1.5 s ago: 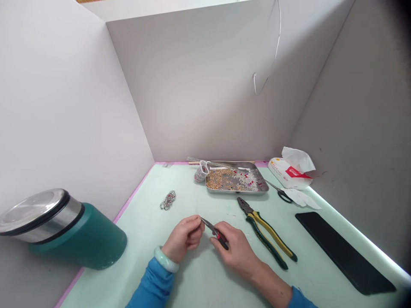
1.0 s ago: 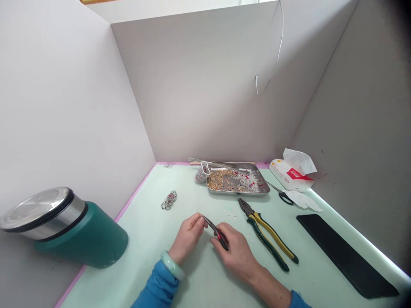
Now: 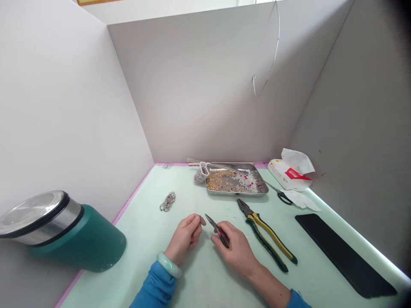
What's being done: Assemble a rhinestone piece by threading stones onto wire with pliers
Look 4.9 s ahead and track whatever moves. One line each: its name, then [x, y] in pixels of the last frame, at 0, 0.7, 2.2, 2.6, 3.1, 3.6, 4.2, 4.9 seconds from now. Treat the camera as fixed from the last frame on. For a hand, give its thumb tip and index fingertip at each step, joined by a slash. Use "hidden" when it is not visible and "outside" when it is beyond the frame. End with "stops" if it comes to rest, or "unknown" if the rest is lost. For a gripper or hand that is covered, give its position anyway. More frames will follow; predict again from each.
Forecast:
left hand: [202, 215]/[205, 224] [204, 218]/[202, 229] [202, 222]/[198, 231] [203, 220]/[200, 230] [203, 218]/[207, 228] [204, 218]/[206, 225] stops

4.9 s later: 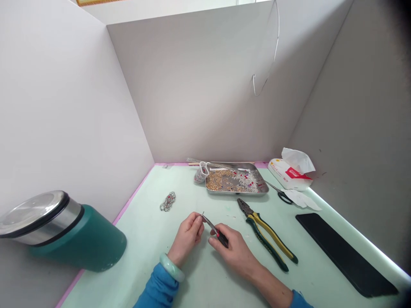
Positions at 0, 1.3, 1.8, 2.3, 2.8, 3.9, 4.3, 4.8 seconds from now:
left hand: [204, 215]/[205, 224] [204, 217]/[208, 214] [203, 216]/[208, 215] [203, 217]/[207, 219] [203, 217]/[204, 226] [203, 216]/[207, 214] [205, 216]/[208, 216] [195, 210]/[206, 215]

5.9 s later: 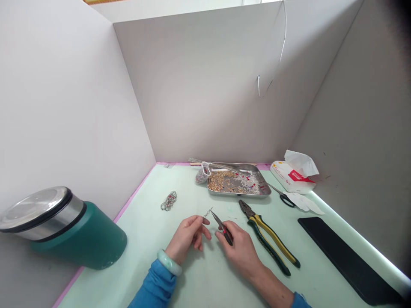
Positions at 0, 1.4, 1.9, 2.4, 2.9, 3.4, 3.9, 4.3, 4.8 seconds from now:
small silver rhinestone wire piece: [207, 215] [221, 232] [219, 232] [219, 232] [221, 233] [213, 226] stops
left hand: [203, 215]/[210, 225] [217, 231]/[221, 231] [221, 234]/[221, 244] [221, 232]/[221, 246] [222, 239]/[226, 236] [209, 223]/[214, 221] [208, 220]/[208, 219] [205, 217]/[207, 225] [204, 217]/[205, 227]
right hand: [218, 233]/[221, 235] [226, 221]/[226, 233] [223, 226]/[221, 237] [223, 227]/[222, 239] [225, 221]/[226, 236] [224, 226]/[221, 234] [220, 231]/[219, 236] [220, 231]/[222, 241] [219, 233]/[224, 245]

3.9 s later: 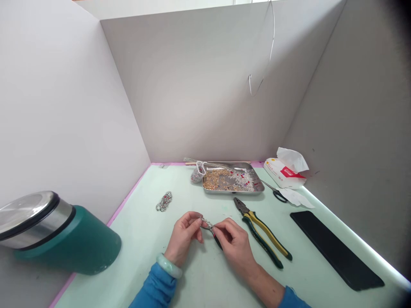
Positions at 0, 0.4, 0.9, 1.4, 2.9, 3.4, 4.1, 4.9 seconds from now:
small silver rhinestone wire piece: [207, 223] [206, 225] [206, 225] [210, 226] [213, 225] [216, 231] [216, 240] [214, 234]
left hand: [203, 219]/[203, 218] [200, 216]/[202, 223] [199, 216]/[200, 226] [200, 216]/[208, 221] [206, 221]/[209, 229] [210, 230]/[218, 229] [206, 239]/[214, 246] [208, 227]/[214, 236]
right hand: [215, 229]/[214, 234] [215, 229]/[217, 239] [214, 231]/[219, 243] [219, 224]/[218, 239] [223, 221]/[215, 226] [224, 221]/[220, 231] [225, 231]/[218, 246] [221, 226]/[217, 236]

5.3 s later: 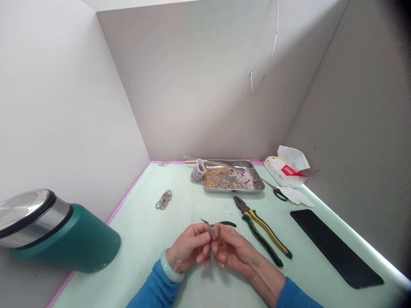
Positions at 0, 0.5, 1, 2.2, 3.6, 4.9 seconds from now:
small silver rhinestone wire piece: [213, 234] [214, 238] [217, 226] [212, 225] [213, 229] [213, 232]
left hand: [211, 233]/[213, 241] [213, 237]/[214, 244] [189, 207]/[213, 215] [209, 226]/[212, 224] [212, 227]/[213, 230] [212, 233]/[210, 237]
right hand: [219, 227]/[216, 237] [214, 235]/[218, 241] [221, 220]/[219, 228] [219, 222]/[222, 231] [217, 224]/[219, 233] [215, 228]/[217, 237]

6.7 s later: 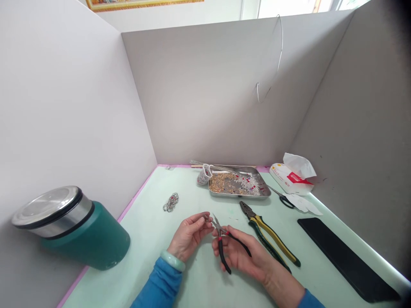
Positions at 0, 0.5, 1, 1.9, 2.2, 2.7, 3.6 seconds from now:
small black-handled needle-nose pliers: [222, 234] [221, 236] [222, 238] [225, 240] [227, 241] [223, 232] [223, 235]
left hand: [206, 218]/[210, 214] [210, 220]/[213, 217] [210, 221]/[215, 218] [210, 223]/[215, 220] [210, 224]/[214, 228] [209, 218]/[207, 220] [214, 222]/[210, 225]
right hand: [226, 228]/[215, 235] [225, 231]/[214, 236] [225, 231]/[216, 240] [227, 236]/[219, 245] [231, 237]/[222, 248] [223, 236]/[219, 238] [223, 237]/[219, 241]

